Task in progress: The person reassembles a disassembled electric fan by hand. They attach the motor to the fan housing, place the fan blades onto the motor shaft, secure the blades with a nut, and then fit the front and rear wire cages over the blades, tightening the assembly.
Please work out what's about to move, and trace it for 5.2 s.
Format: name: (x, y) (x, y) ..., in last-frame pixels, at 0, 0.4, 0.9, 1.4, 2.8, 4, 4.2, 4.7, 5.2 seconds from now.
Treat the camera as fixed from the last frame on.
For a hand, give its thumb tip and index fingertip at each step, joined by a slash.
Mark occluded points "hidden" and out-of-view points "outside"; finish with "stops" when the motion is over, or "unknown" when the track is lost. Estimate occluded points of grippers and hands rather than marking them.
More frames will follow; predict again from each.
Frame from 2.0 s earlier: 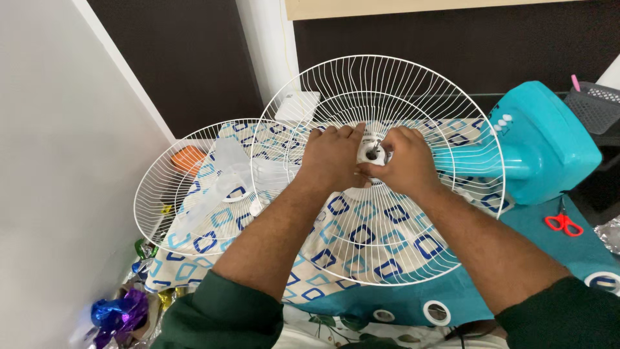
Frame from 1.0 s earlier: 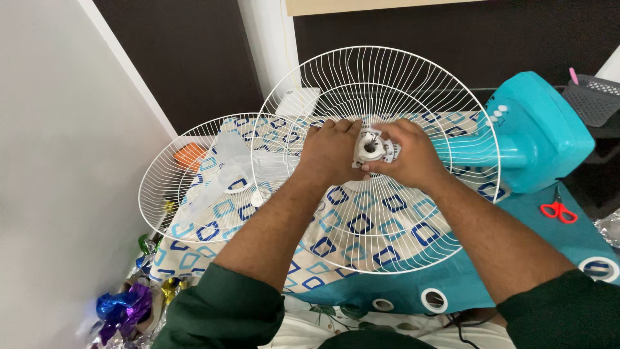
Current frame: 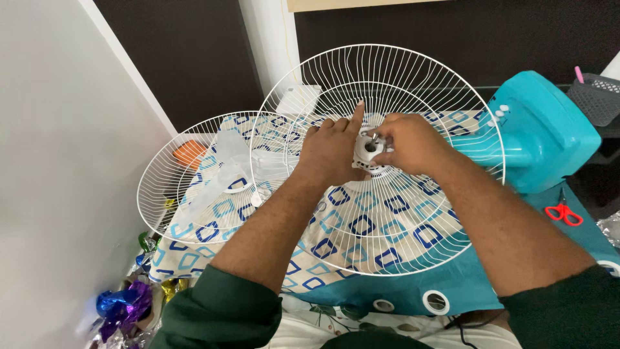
left hand: (368, 185)/(359, 105) (368, 183)/(359, 127) (367, 183)/(354, 130) (369, 182)/(353, 109) (369, 185)/(350, 115) (366, 186)/(348, 117) stops
right hand: (377, 168)/(369, 139) (369, 164)/(364, 132) (371, 166)/(365, 133) (369, 170)/(385, 145) (353, 165)/(369, 135) (371, 175)/(399, 160) (363, 186)/(370, 134) (374, 173)/(393, 156) (380, 166)/(383, 137)

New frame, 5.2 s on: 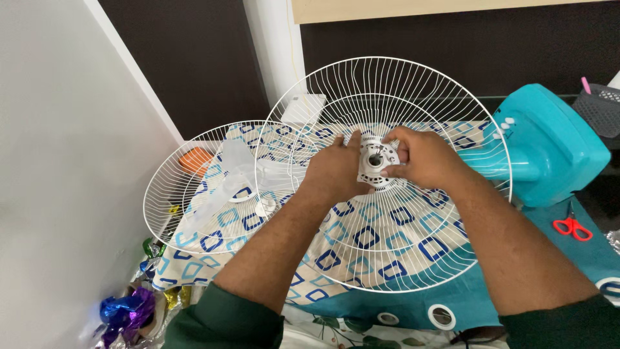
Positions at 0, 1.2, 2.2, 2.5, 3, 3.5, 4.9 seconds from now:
white ring-shaped guard lock nut: (376, 160) (373, 158) (374, 155) (373, 155) (370, 156) (372, 154) (376, 140)
left hand: (371, 198)/(354, 129) (367, 196)/(351, 130) (369, 191)/(350, 127) (369, 191)/(351, 127) (369, 190)/(348, 126) (368, 187)/(348, 126) (362, 180)/(359, 134)
right hand: (386, 177)/(388, 148) (381, 177)/(371, 139) (373, 169)/(381, 137) (381, 171)/(370, 143) (372, 178)/(381, 157) (361, 172)/(384, 158) (420, 190)/(429, 153)

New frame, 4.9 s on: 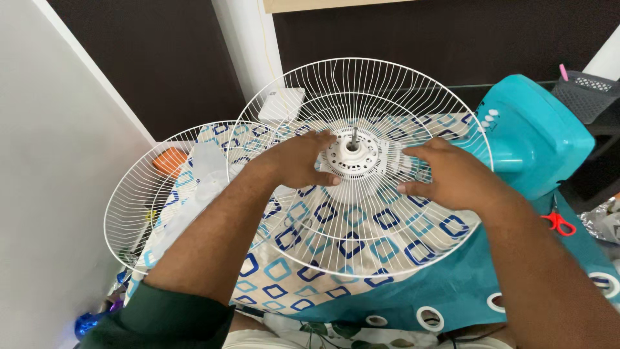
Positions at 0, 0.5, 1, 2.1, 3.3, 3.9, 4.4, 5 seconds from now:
translucent three-blade fan propeller: (212, 184) (212, 184) (212, 184) (212, 184) (168, 185) (309, 86) (360, 116) (351, 131)
left hand: (338, 184)/(333, 135) (280, 145)/(255, 112) (236, 178)/(224, 167) (149, 232)/(149, 227) (171, 229)/(135, 213) (275, 168)/(260, 128) (319, 154)/(313, 134) (314, 186)/(311, 158)
right hand: (399, 191)/(406, 151) (392, 179)/(400, 143) (439, 163)/(450, 139) (227, 317)/(225, 287) (246, 329)/(244, 302) (397, 175)/(422, 158) (426, 154)/(426, 122) (378, 180)/(373, 125)

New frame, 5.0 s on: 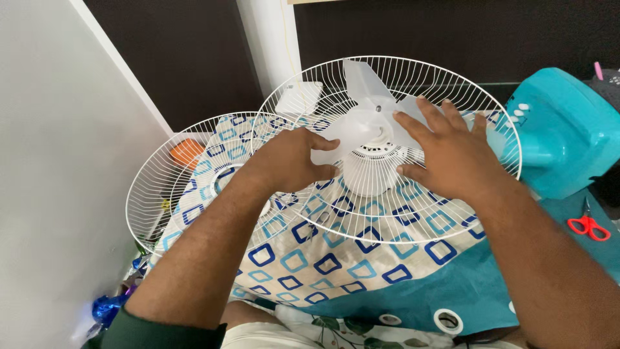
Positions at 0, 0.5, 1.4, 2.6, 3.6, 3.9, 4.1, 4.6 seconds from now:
white round blade cap nut: (263, 207) (263, 207) (263, 207) (370, 107) (374, 118) (376, 118) (377, 118) (377, 109)
left hand: (336, 175)/(333, 147) (227, 131)/(231, 121) (216, 149)/(224, 144) (377, 118)/(362, 96) (379, 156)/(365, 106) (379, 155)/(362, 108) (381, 156)/(364, 108) (380, 155)/(367, 111)
right hand: (400, 172)/(398, 115) (401, 139)/(413, 117) (362, 201)/(365, 149) (412, 129)/(410, 108) (384, 120)/(373, 105) (385, 118)/(371, 106) (375, 128)/(383, 105) (372, 110)/(380, 98)

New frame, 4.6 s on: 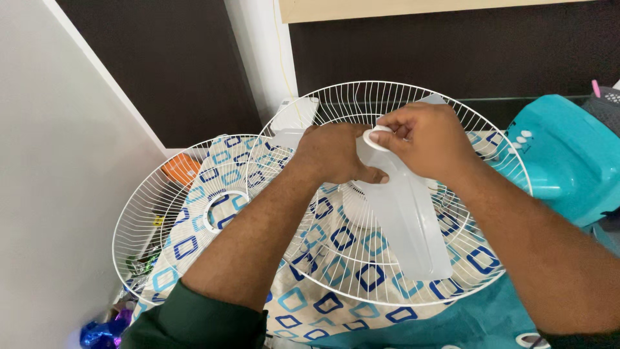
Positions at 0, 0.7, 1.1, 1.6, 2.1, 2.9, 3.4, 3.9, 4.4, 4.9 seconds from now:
white round blade cap nut: (379, 139) (380, 146) (378, 141) (381, 144) (379, 147) (378, 143) (379, 148) (378, 147) (377, 149) (377, 154)
right hand: (374, 140)/(381, 127) (381, 150)/(372, 140) (370, 152)/(388, 135) (395, 143)/(369, 132) (385, 154)/(372, 141) (365, 155)/(390, 138) (380, 151)/(367, 135) (368, 155)/(379, 135) (377, 154)/(391, 136) (380, 153)/(360, 149)

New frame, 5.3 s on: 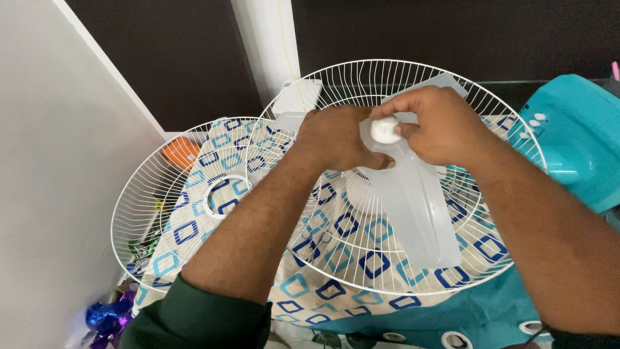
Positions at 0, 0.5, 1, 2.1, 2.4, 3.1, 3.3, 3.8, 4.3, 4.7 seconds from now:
translucent three-blade fan propeller: (385, 143) (384, 143) (384, 143) (381, 142) (383, 142) (379, 143) (381, 136) (376, 144) (380, 139) (368, 133)
white round blade cap nut: (386, 130) (385, 130) (385, 128) (382, 127) (385, 123) (380, 126) (381, 122) (379, 129) (384, 125) (371, 120)
left hand: (386, 172)/(368, 123) (388, 174)/(366, 116) (388, 173)/(367, 115) (387, 170)/(365, 115) (392, 166)/(363, 136) (344, 152)/(387, 98) (375, 153)/(344, 150) (340, 161)/(358, 139) (325, 140)/(336, 119) (224, 206)/(210, 193)
right hand: (386, 129)/(373, 114) (388, 129)/(370, 109) (401, 127)/(380, 91) (389, 126)/(394, 116) (375, 135)/(402, 125) (377, 133)/(386, 122) (372, 134)/(405, 132) (375, 138)/(393, 125) (379, 136)/(389, 110) (357, 173)/(359, 120)

